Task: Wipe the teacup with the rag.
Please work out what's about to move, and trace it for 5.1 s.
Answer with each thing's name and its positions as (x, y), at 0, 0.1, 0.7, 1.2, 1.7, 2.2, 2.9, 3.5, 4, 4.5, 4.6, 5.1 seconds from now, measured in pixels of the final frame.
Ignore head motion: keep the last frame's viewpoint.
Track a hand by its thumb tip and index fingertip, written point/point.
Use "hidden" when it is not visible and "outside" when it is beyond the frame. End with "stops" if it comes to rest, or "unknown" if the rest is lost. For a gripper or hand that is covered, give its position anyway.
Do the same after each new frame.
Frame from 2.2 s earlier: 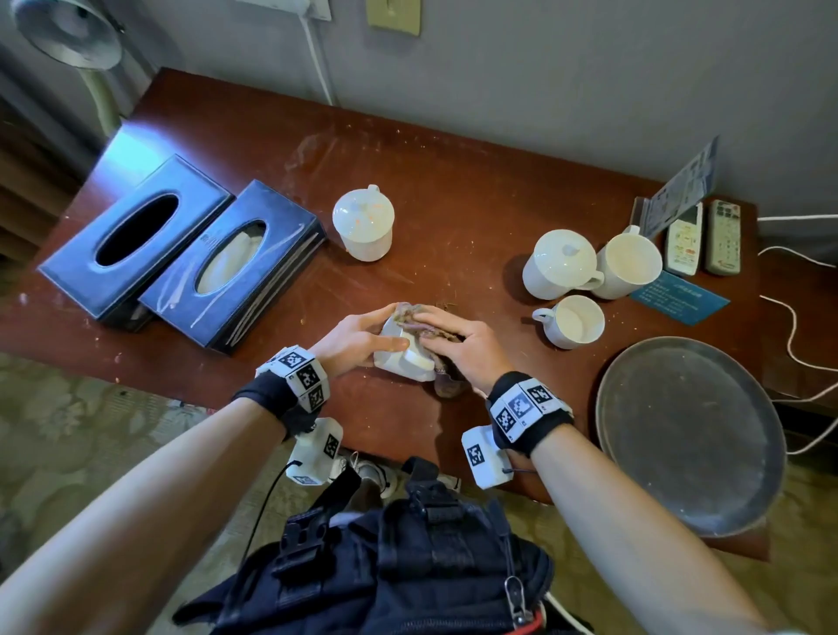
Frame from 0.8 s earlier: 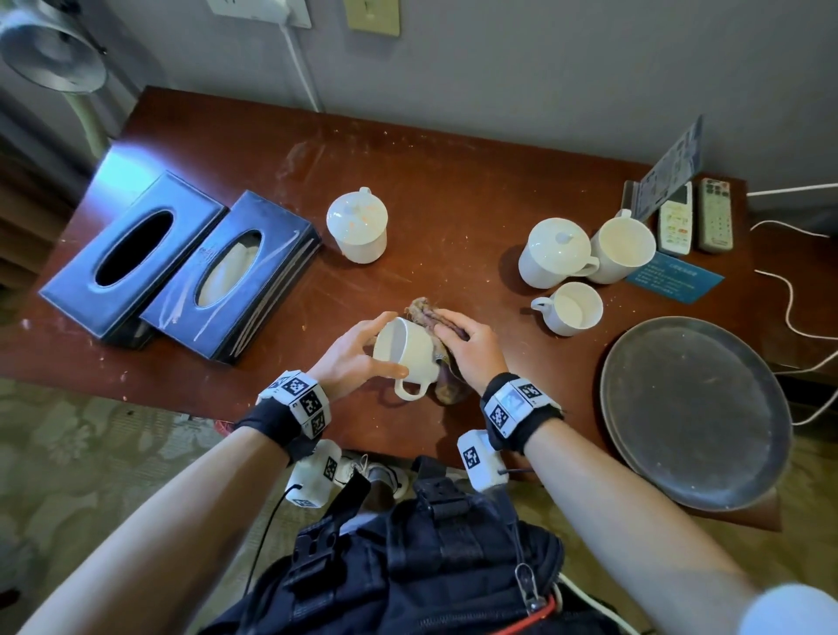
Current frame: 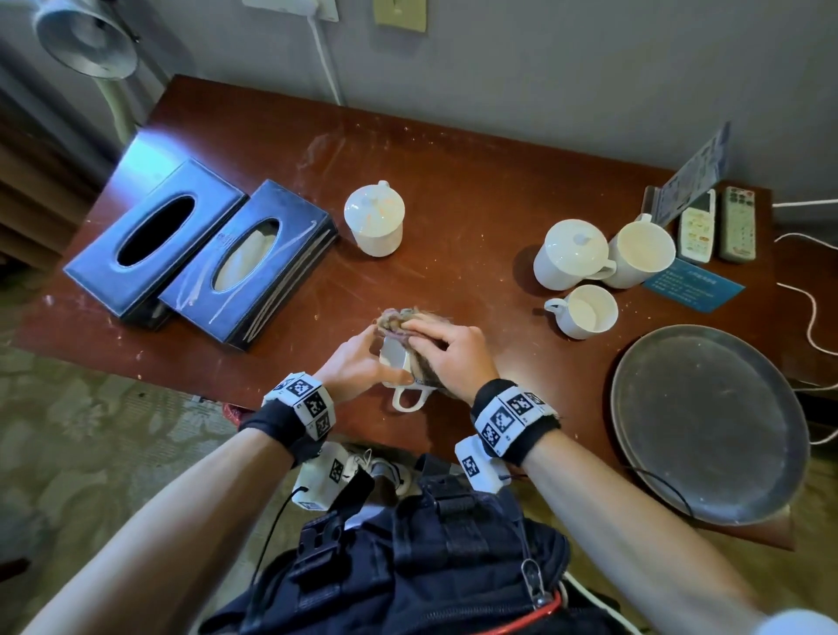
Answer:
white teacup: (401, 363) (406, 361) (414, 365) (409, 342) (400, 342) (457, 318) (526, 295) (538, 297) (533, 291) (534, 287) stops
brown rag: (416, 346) (428, 352) (453, 352) (436, 335) (421, 338) (506, 341) (600, 338) (610, 340) (606, 339) (588, 349) (575, 341) (462, 286)
left hand: (415, 380)/(402, 333) (412, 385)/(397, 334) (417, 366)/(386, 330) (413, 362)/(395, 308) (414, 369)/(399, 317) (470, 334)/(449, 282) (549, 310)/(507, 251) (556, 333)/(509, 262) (539, 316)/(513, 259) (530, 315)/(518, 249) (524, 309)/(511, 241) (392, 254)/(368, 192)
right hand: (414, 335)/(407, 324) (425, 337)/(418, 325) (446, 324)/(441, 312) (433, 314)/(428, 298) (423, 323)/(416, 312) (518, 312)/(514, 296) (610, 304)/(608, 285) (629, 311)/(627, 294) (627, 308)/(636, 281) (603, 311)/(602, 294) (588, 305)/(585, 289) (468, 241)/(465, 228)

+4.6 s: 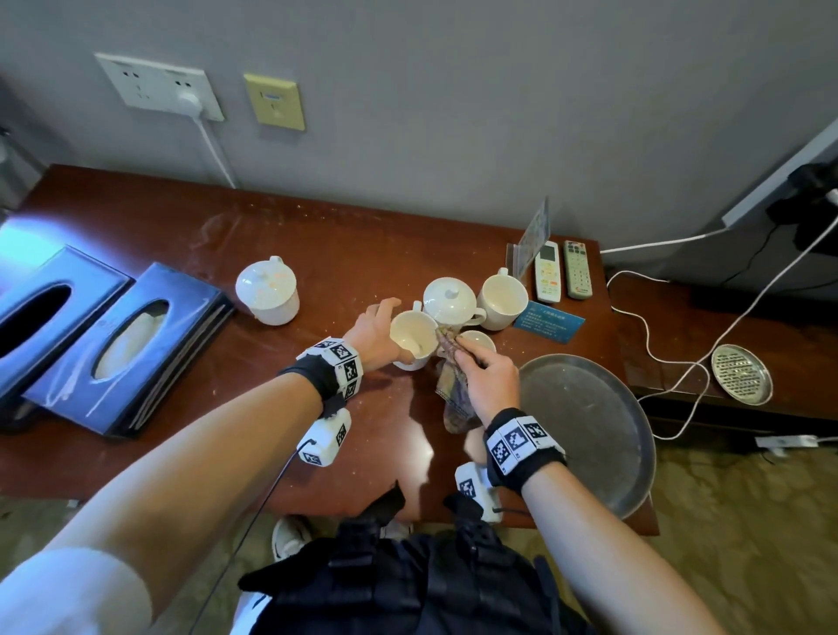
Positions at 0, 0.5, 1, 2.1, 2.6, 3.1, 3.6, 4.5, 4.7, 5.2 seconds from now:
brown rag: (453, 382) (348, 346) (330, 346) (356, 367) (348, 381) (319, 403) (332, 395) (377, 393) (356, 393) (331, 415)
white teacup: (274, 306) (280, 304) (291, 307) (311, 361) (327, 401) stops
white teacup lid: (264, 283) (272, 282) (280, 285) (303, 340) (320, 381) (321, 382) (323, 382) (329, 381) (332, 381) (325, 380)
left hand: (410, 359)/(394, 301) (281, 324)/(255, 270) (275, 315)/(253, 259) (303, 373)/(285, 321) (320, 415)/(308, 354) (318, 411)/(315, 359) (321, 410)/(313, 353) (317, 429)/(314, 351) (315, 421)/(318, 358) (325, 417)/(313, 369)
right hand: (458, 350)/(456, 336) (348, 307)/(345, 296) (329, 306)/(332, 298) (359, 328)/(359, 321) (342, 369)/(345, 335) (319, 392)/(311, 366) (332, 370)/(317, 351) (373, 366)/(364, 344) (353, 368)/(343, 346) (332, 394)/(333, 368)

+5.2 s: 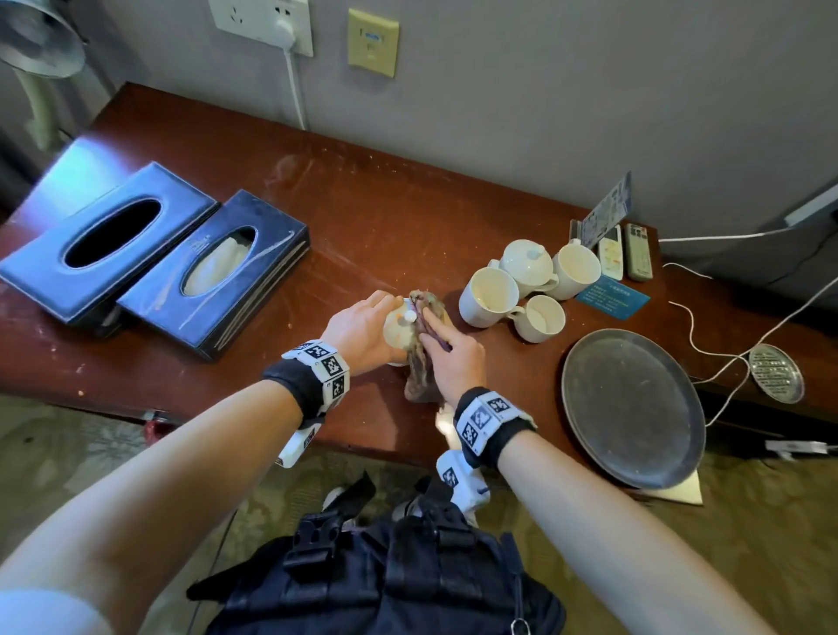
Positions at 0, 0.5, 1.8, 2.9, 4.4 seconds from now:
brown rag: (419, 354) (443, 358) (417, 349) (403, 340) (403, 343)
white teacup: (399, 352) (404, 352) (387, 343) (374, 342) (376, 339)
white teacup lid: (402, 325) (409, 326) (391, 316) (378, 315) (381, 313)
left hand: (412, 356)/(399, 309) (413, 356)/(398, 305) (387, 339)/(382, 292) (376, 330)/(377, 292) (375, 333)/(379, 294)
right hand: (423, 334)/(424, 310) (442, 341)/(442, 317) (420, 330)/(418, 303) (404, 317)/(398, 294) (395, 321)/(405, 292)

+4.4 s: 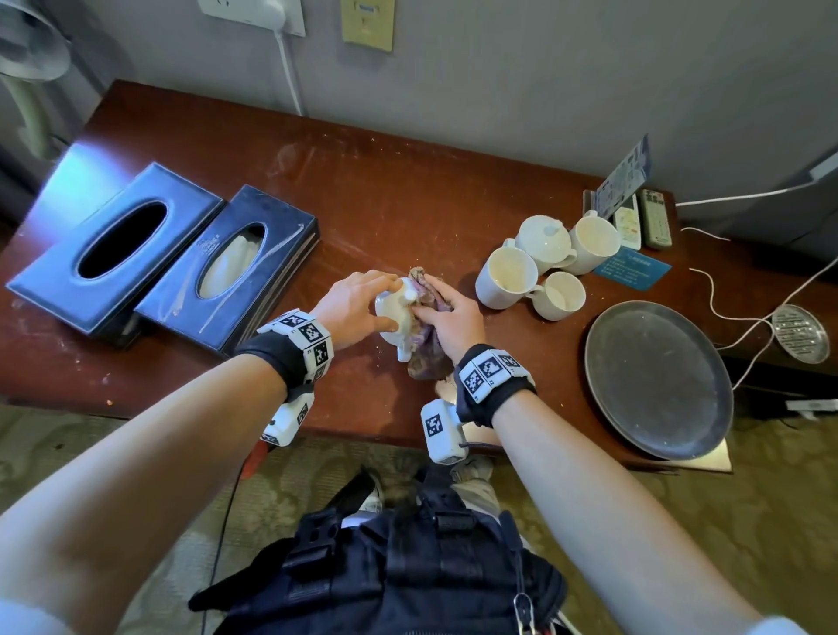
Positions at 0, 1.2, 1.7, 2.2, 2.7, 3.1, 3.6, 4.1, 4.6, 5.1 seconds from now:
brown rag: (424, 331) (422, 333) (452, 376) (469, 372) (472, 345) (454, 344) (448, 344) (465, 342) (499, 345) (459, 352)
white teacup: (398, 330) (399, 327) (420, 327) (420, 327) (420, 327) (420, 327) (420, 327) (424, 316) (454, 333) (437, 336)
white teacup lid: (399, 302) (401, 301) (410, 304) (430, 307) (444, 303) (376, 294) (345, 342) (341, 341) stops
left hand: (395, 323)/(395, 283) (396, 321)/(397, 279) (396, 320)/(396, 281) (425, 338)/(418, 284) (443, 326)/(435, 268) (385, 321)/(365, 265) (358, 368)/(342, 316) (432, 350)/(407, 278) (453, 354)/(432, 301) (446, 355)/(412, 306)
right hand: (414, 310)/(422, 279) (424, 312)/(418, 287) (455, 343)/(452, 320) (476, 340)/(476, 317) (476, 313)/(476, 291) (457, 311)/(457, 291) (452, 312)/(452, 293) (471, 309)/(472, 289) (501, 319)/(507, 292) (458, 313)/(445, 305)

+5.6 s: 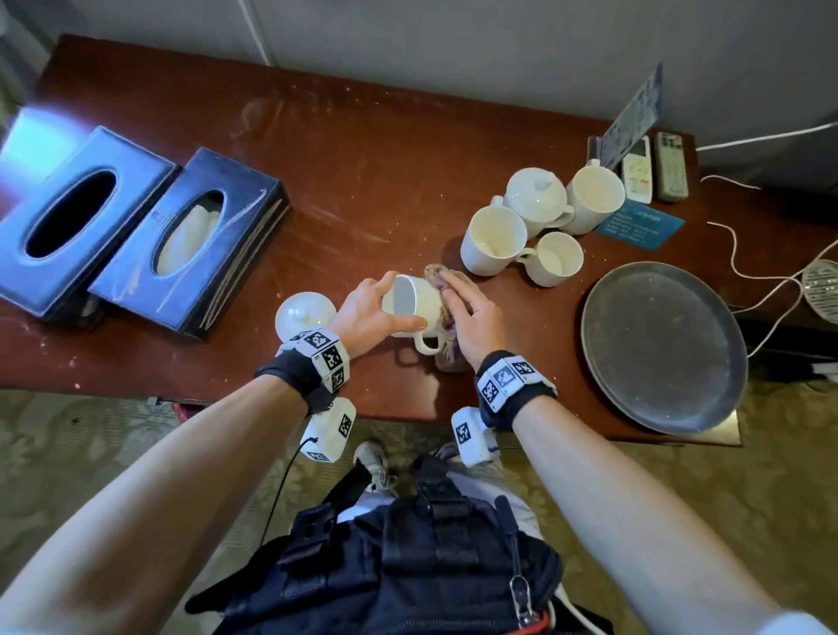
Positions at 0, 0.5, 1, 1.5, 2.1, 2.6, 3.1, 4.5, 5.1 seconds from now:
brown rag: (446, 325) (450, 326) (454, 326) (456, 308) (422, 314) (448, 323) (453, 326) (417, 321) (417, 323)
white teacup: (414, 305) (416, 304) (415, 308) (419, 299) (399, 302) (408, 304) (410, 305) (392, 322) (394, 318)
left hand: (425, 318)/(395, 281) (423, 317)/(398, 283) (423, 313)/(397, 272) (427, 316)/(400, 271) (421, 331)/(394, 284) (420, 330)/(391, 282) (417, 328)/(394, 282) (413, 344)/(392, 289) (417, 336)/(383, 280)
right hand: (446, 290)/(440, 271) (450, 294)/(447, 270) (453, 298)/(447, 279) (461, 271)/(453, 252) (421, 295)/(407, 278) (451, 294)/(438, 279) (459, 290)/(445, 278) (416, 306)/(400, 288) (419, 312)/(411, 294)

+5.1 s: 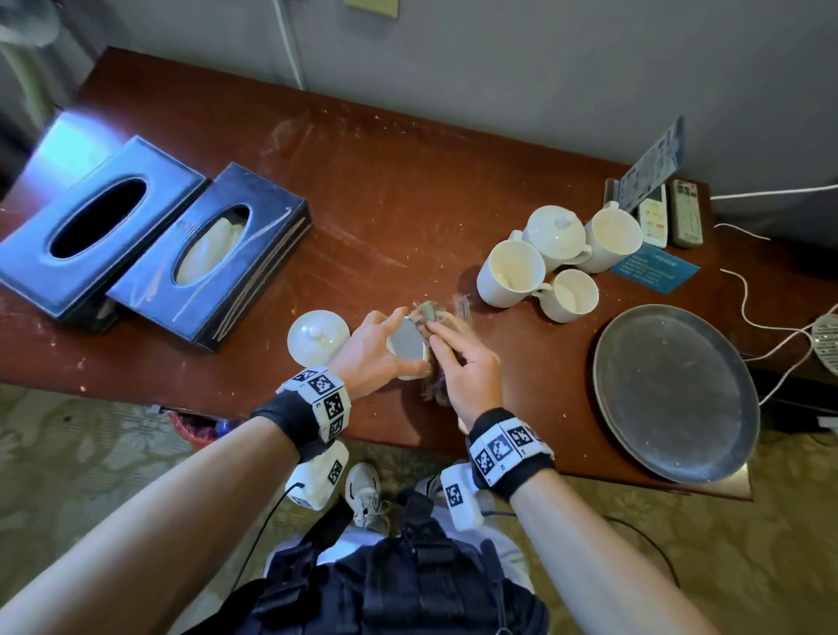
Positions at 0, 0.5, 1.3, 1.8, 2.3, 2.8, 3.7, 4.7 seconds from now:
brown rag: (432, 351) (433, 352) (453, 349) (456, 353) (442, 359) (448, 359) (445, 358) (444, 348)
white teacup: (410, 344) (409, 344) (424, 330) (422, 340) (411, 345) (415, 345) (412, 347) (417, 327)
left hand: (431, 364)/(399, 305) (430, 364)/(402, 305) (446, 336)/(407, 289) (431, 355)/(407, 299) (431, 343)/(391, 312) (434, 363)/(397, 314) (417, 368)/(391, 318) (438, 344)/(405, 300)
right hand: (434, 340)/(428, 322) (433, 338)/(429, 322) (457, 326)/(455, 309) (461, 321)/(471, 294) (444, 329)/(443, 304) (451, 318)/(443, 306) (444, 315)/(438, 311) (450, 314)/(443, 302)

